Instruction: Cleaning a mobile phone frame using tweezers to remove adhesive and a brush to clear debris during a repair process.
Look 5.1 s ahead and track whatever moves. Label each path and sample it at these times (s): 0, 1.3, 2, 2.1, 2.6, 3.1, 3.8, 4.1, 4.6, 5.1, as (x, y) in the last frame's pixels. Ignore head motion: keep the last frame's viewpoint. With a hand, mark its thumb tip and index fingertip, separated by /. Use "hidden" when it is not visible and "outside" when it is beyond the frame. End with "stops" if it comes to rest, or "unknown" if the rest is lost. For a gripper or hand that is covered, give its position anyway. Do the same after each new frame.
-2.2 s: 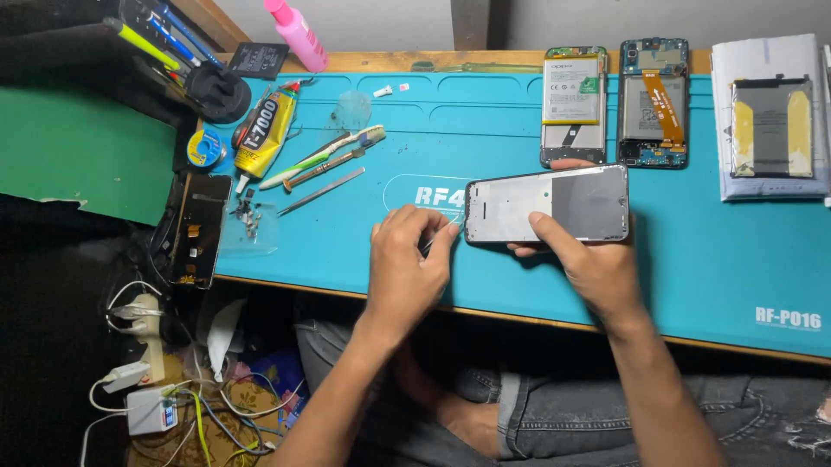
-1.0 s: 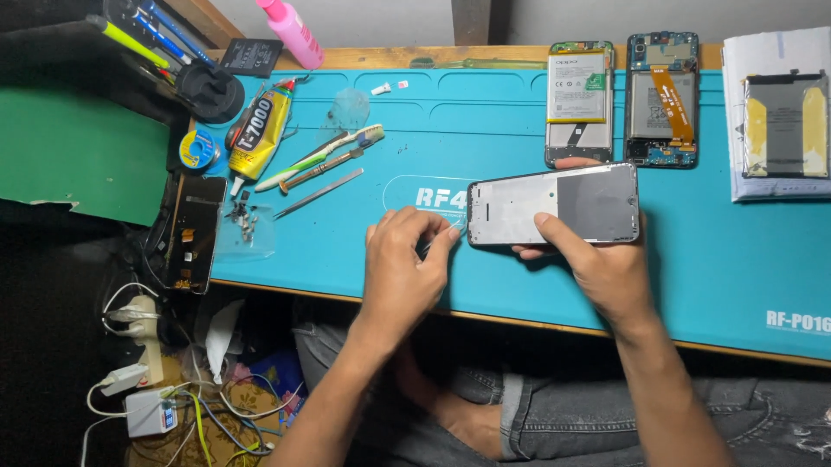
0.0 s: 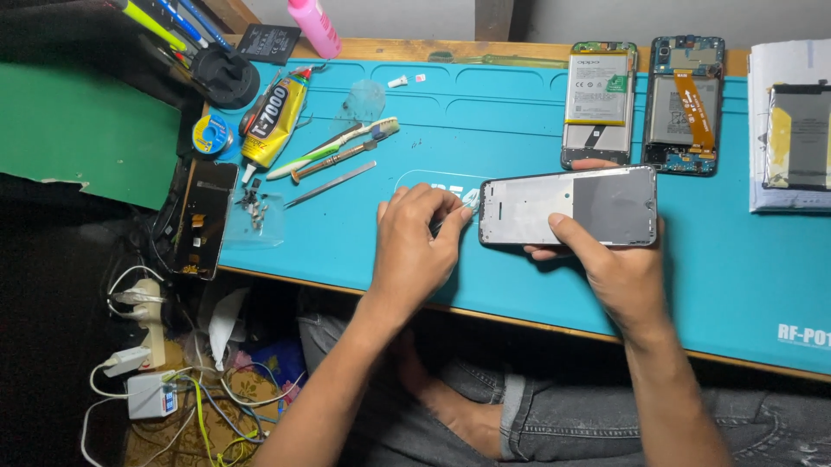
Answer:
left hand: (464, 213)/(458, 221) (458, 223)/(454, 226) (458, 226)/(454, 227) (458, 224)/(454, 225) (459, 222)/(456, 225) (459, 222)/(453, 226) (458, 219)/(452, 224) (458, 230)/(451, 233) (458, 206)/(452, 206) (456, 221)/(448, 223)

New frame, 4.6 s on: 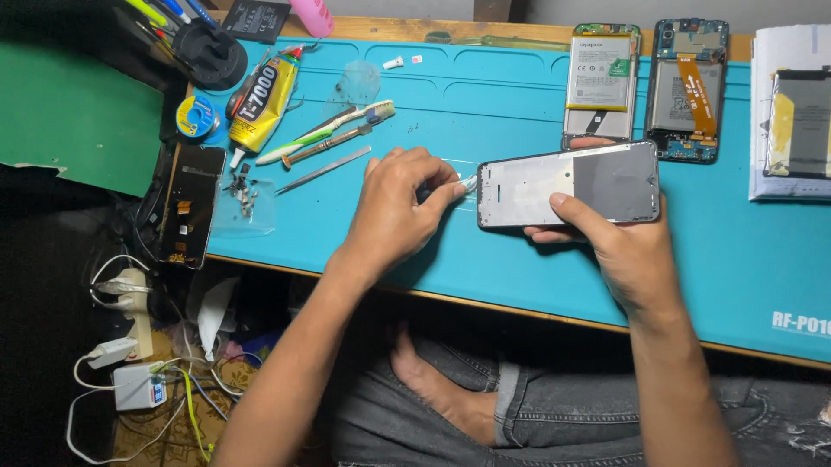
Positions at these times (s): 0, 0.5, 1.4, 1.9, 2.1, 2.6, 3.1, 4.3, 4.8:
silver and black phone frame: (567, 187) (568, 186) (550, 197) (549, 195) (549, 195) (550, 194) stops
curved metal tweezers: (443, 189) (437, 205) (429, 221) (430, 202) (429, 210) (429, 194) (430, 207) (436, 193) (441, 231)
left hand: (458, 190)/(452, 191) (456, 206)/(448, 208) (446, 216)/(441, 220) (445, 200)/(441, 197) (444, 211)/(441, 209) (449, 195)/(444, 194) (444, 204)/(440, 205) (449, 190)/(443, 193) (452, 225)/(444, 229)
right hand: (556, 204)/(571, 148) (556, 208)/(572, 145) (573, 201)/(603, 138) (572, 195)/(598, 145) (573, 195)/(600, 145) (574, 194)/(600, 147) (574, 194)/(600, 145) stops

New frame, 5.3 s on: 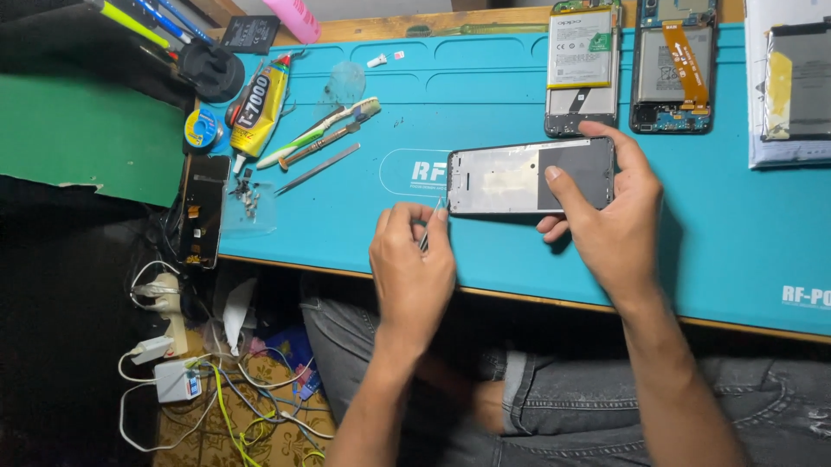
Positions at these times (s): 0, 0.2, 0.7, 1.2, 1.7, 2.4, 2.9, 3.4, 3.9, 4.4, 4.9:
curved metal tweezers: (430, 230) (430, 241) (419, 219) (414, 224) (417, 220) (407, 178) (407, 197) stops
left hand: (437, 216)/(434, 227) (439, 227)/(435, 240) (431, 211)/(426, 216) (431, 217)/(424, 223) (430, 213)/(427, 218) (425, 177)/(421, 175) (427, 197)/(421, 195) stops

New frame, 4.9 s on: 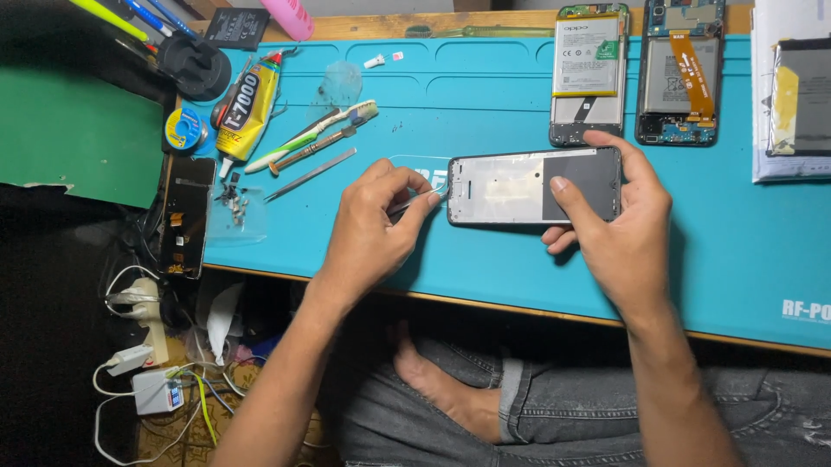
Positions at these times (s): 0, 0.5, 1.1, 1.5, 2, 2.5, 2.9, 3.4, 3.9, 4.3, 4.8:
silver and black phone frame: (534, 187) (535, 187) (537, 187) (535, 186) (535, 189) (537, 200) (533, 213) (524, 239) stops
curved metal tweezers: (410, 201) (410, 203) (417, 191) (417, 187) (416, 213) (403, 248) (414, 254) stops
left hand: (430, 198)/(424, 203) (430, 202)/(423, 204) (434, 185)/(427, 191) (435, 179)/(428, 184) (434, 206)/(427, 211) (423, 239)/(419, 242) (429, 245)/(426, 250) stops
right hand: (556, 189)/(584, 134) (557, 190)/(585, 134) (559, 190)/(595, 122) (561, 187)/(600, 114) (561, 186)/(593, 125) (561, 203)/(598, 159) (555, 226)/(602, 187) (543, 262)/(588, 237) stops

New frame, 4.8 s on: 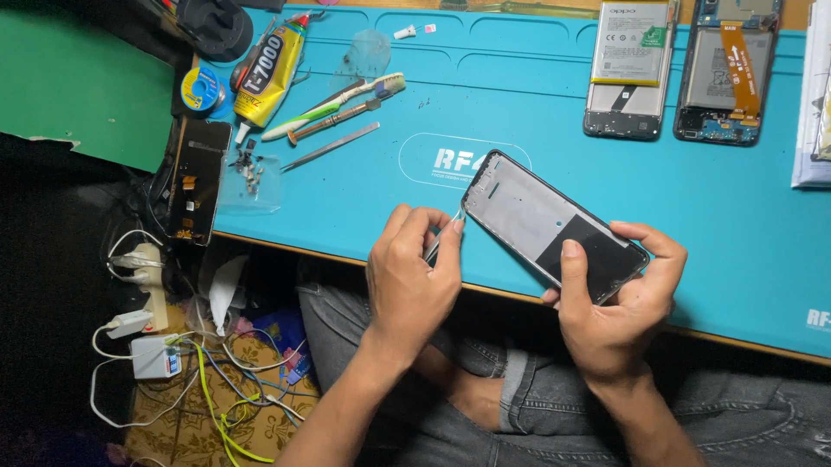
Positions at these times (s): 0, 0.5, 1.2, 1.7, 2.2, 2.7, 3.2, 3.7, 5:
silver and black phone frame: (554, 228) (557, 219) (560, 163) (560, 161) (556, 161) (551, 177) (521, 192) (525, 191) (523, 172)
curved metal tweezers: (440, 240) (441, 216) (438, 180) (438, 163) (434, 143) (440, 186) (455, 238) (441, 282) (442, 264)
left hand: (453, 226)/(449, 233) (452, 212)/(445, 214) (455, 169)/(447, 175) (455, 154)/(447, 163) (457, 142)/(448, 145) (469, 183)/(461, 194) (478, 242)/(468, 260) (461, 277)/(449, 285) (462, 254)/(450, 267)
right hand: (570, 251)/(621, 228) (572, 243)/(620, 215) (588, 162)/(608, 120) (586, 162)/(606, 119) (583, 162)/(602, 122) (599, 160)/(624, 83) (536, 202)/(586, 120) (536, 188)/(586, 110) (539, 166)/(584, 96)

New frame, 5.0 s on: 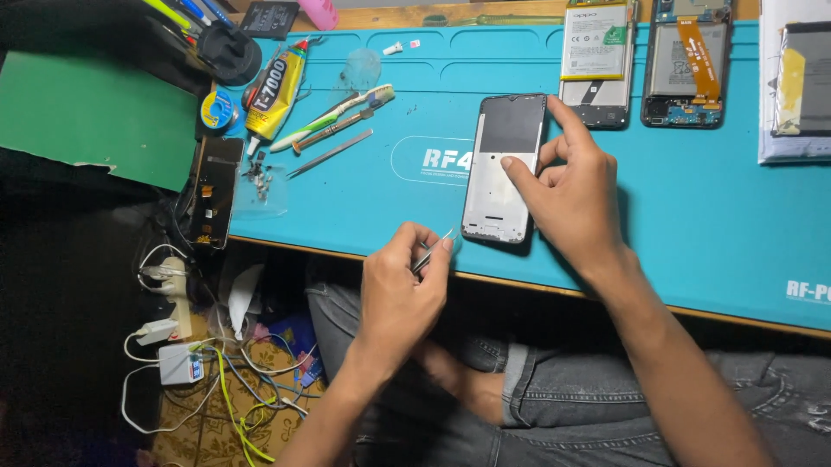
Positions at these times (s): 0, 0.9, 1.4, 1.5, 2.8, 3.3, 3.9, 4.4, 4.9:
curved metal tweezers: (430, 254) (435, 241) (434, 243) (432, 243) (444, 191) (444, 194) (448, 170) (455, 139) (451, 148)
left hand: (447, 244)/(437, 257) (449, 233)/(439, 246) (450, 238)/(439, 250) (451, 234)/(440, 246) (460, 181)/(453, 196) (459, 181)/(451, 198) (461, 162)/(451, 178) (466, 132)/(456, 149) (462, 135)/(456, 154)

